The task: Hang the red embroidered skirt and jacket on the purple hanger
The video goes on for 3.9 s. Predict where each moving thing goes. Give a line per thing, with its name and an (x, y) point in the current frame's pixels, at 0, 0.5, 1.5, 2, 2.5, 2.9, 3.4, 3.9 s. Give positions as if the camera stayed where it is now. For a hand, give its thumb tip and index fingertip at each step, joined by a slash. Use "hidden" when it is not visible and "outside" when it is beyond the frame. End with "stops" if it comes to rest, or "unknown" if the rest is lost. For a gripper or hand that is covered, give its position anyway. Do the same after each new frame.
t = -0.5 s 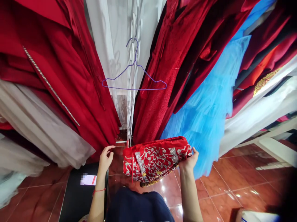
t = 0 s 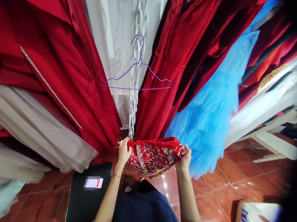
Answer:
red embroidered skirt: (155, 157) (156, 156) (165, 143) (165, 147) (161, 153) (164, 150) (152, 147) (152, 149)
left hand: (129, 145)/(131, 138) (131, 143)/(131, 140) (144, 139)/(140, 130) (145, 137)/(147, 139) (135, 140)/(134, 146) (134, 129)/(133, 139) (154, 120)/(151, 128) (131, 125)/(131, 135)

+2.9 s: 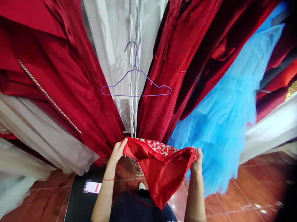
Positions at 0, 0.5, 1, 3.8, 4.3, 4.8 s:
red embroidered skirt: (159, 165) (147, 160) (147, 162) (133, 109) stops
left hand: (127, 139)/(126, 150) (147, 131)/(144, 140) (122, 136)/(122, 146) (102, 82)/(100, 87) (103, 78)/(100, 86) (103, 77)/(100, 84)
right hand: (195, 145)/(192, 152) (169, 171)/(168, 159) (172, 158)/(171, 160) unknown

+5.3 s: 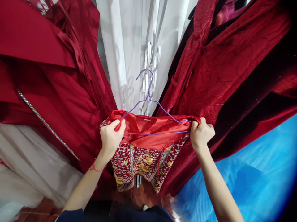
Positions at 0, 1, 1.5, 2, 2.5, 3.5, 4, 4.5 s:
red embroidered skirt: (144, 150) (152, 150) (145, 155) (149, 155) (151, 155) (152, 153) (147, 150) (136, 146)
purple wire hanger: (149, 113) (149, 111) (151, 110) (151, 109) (150, 110) (151, 109) (147, 110) (149, 105)
left hand: (124, 121)/(118, 132) (126, 111)/(120, 111) (131, 116)/(127, 113) (131, 117)/(128, 118) (131, 118)/(129, 119) (134, 113)/(128, 119) (113, 108)/(112, 112) (102, 95)/(107, 104)
right hand: (197, 121)/(194, 123) (201, 119)/(198, 123) (198, 125)/(196, 129) unknown

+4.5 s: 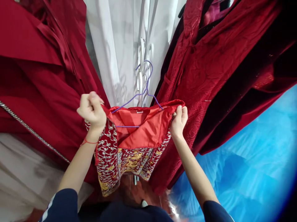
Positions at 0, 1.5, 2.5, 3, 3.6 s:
left hand: (94, 95)/(100, 104) (123, 112)/(119, 120) (123, 119)/(120, 119) (110, 116)/(109, 117) (109, 112)/(110, 114)
right hand: (177, 108)/(175, 110) (129, 147)/(128, 148) (124, 147)/(125, 150) (123, 147)/(123, 150) (110, 122)/(111, 124)

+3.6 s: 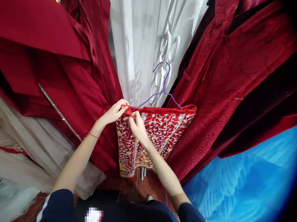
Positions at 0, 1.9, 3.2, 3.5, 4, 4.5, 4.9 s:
red embroidered skirt: (151, 136) (149, 137) (150, 137) (150, 137) (149, 139) (152, 138) (157, 135)
left hand: (128, 106)/(128, 108) (123, 124)/(123, 123) (136, 144)/(137, 142) (137, 143)/(138, 142) (116, 123)/(114, 121) (126, 105)/(124, 111) (130, 102)/(132, 107)
right hand: (129, 115)/(130, 117) (135, 138)/(136, 140) (137, 133)/(136, 140) (137, 111)/(136, 118) (184, 114)/(181, 115) (192, 110)/(189, 111) (198, 109)/(195, 109)

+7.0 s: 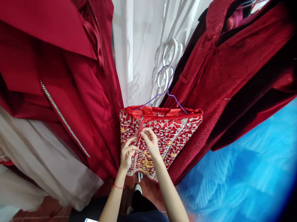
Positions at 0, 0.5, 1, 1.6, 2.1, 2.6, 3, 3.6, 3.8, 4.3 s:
red embroidered skirt: (155, 139) (155, 138) (157, 138) (161, 134) stops
left hand: (133, 147)/(140, 151) (143, 126)/(142, 125) (140, 126)/(139, 122) (145, 115)/(141, 118) (142, 127)/(141, 132) (143, 129)/(141, 132) (140, 129)/(141, 129) (141, 136)/(143, 146) (139, 135)/(142, 138) (143, 120)/(142, 118)
right hand: (142, 133)/(142, 132) (141, 136)/(141, 137) (154, 115)/(148, 114) (145, 130)/(143, 133) (142, 124)/(145, 130) (143, 126)/(146, 130) (144, 126)/(148, 136) (143, 131)/(143, 132) (151, 131)/(151, 133) (143, 123)/(142, 123)

